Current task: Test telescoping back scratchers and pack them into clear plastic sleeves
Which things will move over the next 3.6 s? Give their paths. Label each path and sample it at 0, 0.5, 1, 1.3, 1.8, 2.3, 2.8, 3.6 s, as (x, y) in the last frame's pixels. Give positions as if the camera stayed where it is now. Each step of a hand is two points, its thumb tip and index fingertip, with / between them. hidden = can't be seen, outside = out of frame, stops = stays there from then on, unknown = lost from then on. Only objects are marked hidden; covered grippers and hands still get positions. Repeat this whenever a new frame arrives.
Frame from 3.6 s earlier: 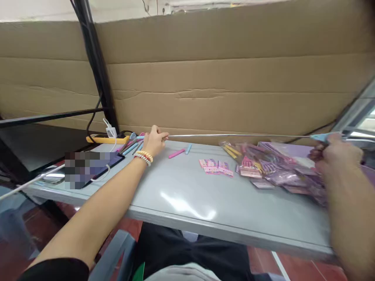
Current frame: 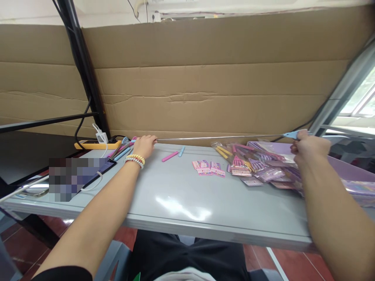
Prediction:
light blue telescoping back scratcher: (220, 137) (219, 138) (218, 137) (225, 137) (200, 142) (189, 157) (193, 158) (206, 154)
left hand: (154, 141)/(156, 141) (154, 141)/(155, 142) (154, 141)/(155, 140) (154, 141)/(154, 142) (177, 145)/(175, 146) (194, 157)/(188, 160) (196, 162)/(194, 160) (194, 161)/(189, 165)

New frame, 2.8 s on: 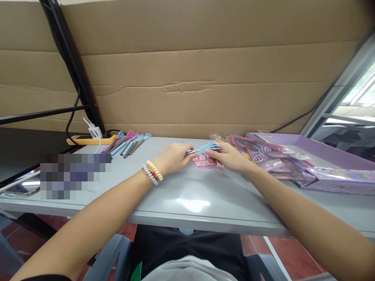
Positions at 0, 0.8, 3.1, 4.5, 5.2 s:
light blue telescoping back scratcher: (190, 151) (204, 146) (301, 140) hidden (223, 147)
left hand: (194, 155)/(192, 153) (192, 155)/(187, 158) (178, 163)/(176, 156) stops
right hand: (204, 150)/(210, 157) (218, 141)/(220, 152) (294, 152)/(301, 156) unknown

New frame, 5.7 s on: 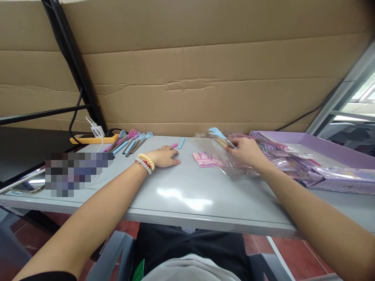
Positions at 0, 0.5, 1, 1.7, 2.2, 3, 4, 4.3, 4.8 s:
light blue telescoping back scratcher: (229, 143) (214, 161) (214, 155) (216, 153) (215, 150) (219, 144) (218, 147) (219, 151) (222, 155)
clear plastic sleeve: (217, 152) (208, 159) (190, 146) (181, 150) (183, 147) (175, 143) (181, 154) (174, 151) (174, 150)
clear plastic sleeve: (223, 158) (218, 165) (215, 162) stops
left hand: (181, 162)/(178, 156) (194, 164)/(201, 146) (166, 135)/(172, 132) (166, 142)/(165, 145) (177, 141)/(168, 142) (177, 147)/(181, 136) (202, 170)/(204, 156) (194, 162)/(195, 148) (186, 159)/(193, 141)
right hand: (228, 149)/(229, 151) (209, 164)/(208, 168) (214, 168)/(205, 155) (210, 157)/(220, 162) (207, 163)/(220, 160) (214, 161)/(224, 155) (207, 160)/(223, 158) (215, 153)/(228, 160) (220, 155)/(235, 162)

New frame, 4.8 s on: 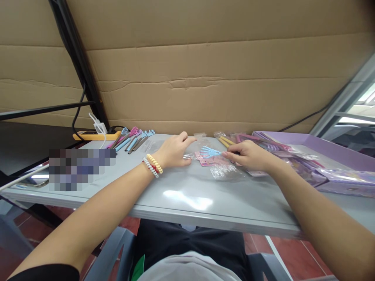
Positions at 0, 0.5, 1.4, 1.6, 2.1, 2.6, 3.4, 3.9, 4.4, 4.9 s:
light blue telescoping back scratcher: (224, 154) (225, 150) (228, 150) (228, 151) (226, 151) (219, 159) (208, 156) (204, 148) (193, 151) (191, 153)
left hand: (188, 157)/(195, 140) (184, 154)/(198, 139) (187, 145)/(199, 132) (188, 145)/(199, 132) (194, 148)/(200, 135) (196, 161)/(203, 148) (189, 151)/(189, 147) (186, 149)/(187, 147) (184, 149)/(186, 148) (192, 155)/(194, 153)
right hand: (222, 154)/(237, 161) (224, 153)/(228, 155) (221, 153)/(235, 158) (220, 154)/(235, 158) (218, 155)/(233, 161) (217, 165)/(217, 156) (217, 163)/(218, 157) (219, 154)/(224, 152) (229, 158)/(226, 149) (221, 152)/(225, 150)

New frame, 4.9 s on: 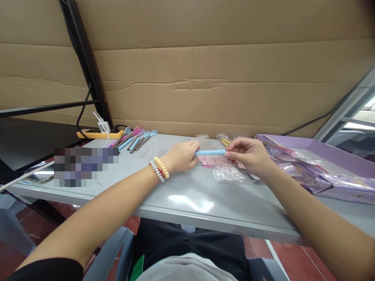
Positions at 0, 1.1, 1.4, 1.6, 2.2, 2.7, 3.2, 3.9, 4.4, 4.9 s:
light blue telescoping back scratcher: (193, 154) (186, 155) (185, 152) (183, 150) (173, 152) (176, 156) (183, 149) (197, 154) (214, 136) (199, 140)
clear plastic sleeve: (178, 154) (174, 156) (171, 153) (170, 152) (171, 151) (172, 155) (181, 149) (196, 151) (212, 137) (198, 139)
left hand: (194, 156)/(197, 154) (197, 157)/(199, 154) (194, 153)/(197, 149) (192, 151)/(196, 147) (196, 154)/(200, 150) (201, 161)/(200, 149) (182, 152)/(191, 148) (207, 159)/(216, 158) (196, 147)/(197, 138) (207, 147)/(205, 152)
right hand: (224, 154)/(228, 152) (213, 155)/(216, 159) (216, 151)/(215, 154) (217, 153)/(211, 153) (211, 170)/(200, 156) (210, 164)/(202, 159) (215, 168)/(204, 161) (208, 175)/(212, 175) (214, 160)/(213, 160) (210, 171)/(206, 146)

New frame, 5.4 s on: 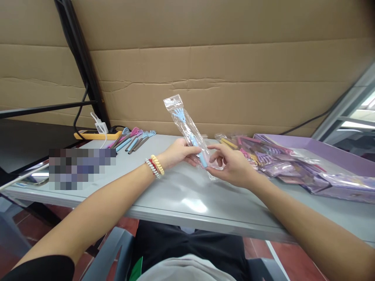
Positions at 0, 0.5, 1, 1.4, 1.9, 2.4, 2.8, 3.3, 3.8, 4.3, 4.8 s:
light blue telescoping back scratcher: (190, 136) (184, 134) (194, 140) (195, 137) (197, 135) (199, 135) (203, 137) (204, 138) (203, 141) (203, 149) (208, 149)
clear plastic sleeve: (190, 135) (187, 137) (193, 137) (194, 133) (196, 131) (198, 130) (202, 130) (203, 133) (202, 134) (204, 148) (208, 147)
left hand: (205, 150)/(204, 151) (196, 141)/(195, 144) (208, 156)/(207, 156) (209, 166)/(208, 152) (211, 164)/(207, 147) (211, 164)/(208, 149) (210, 167)/(212, 151) (209, 167)/(210, 156) (211, 167)/(209, 160) (207, 164)/(207, 162) (211, 168)/(213, 164)
right hand: (208, 167)/(207, 149) (208, 177)/(204, 160) (208, 164)/(213, 167) (209, 162)/(214, 166) (211, 160)/(216, 165) (211, 163)/(213, 151) (213, 165)/(209, 157) (211, 170)/(208, 160) (206, 172)/(209, 167) (202, 166)/(218, 170) (203, 169)/(215, 171)

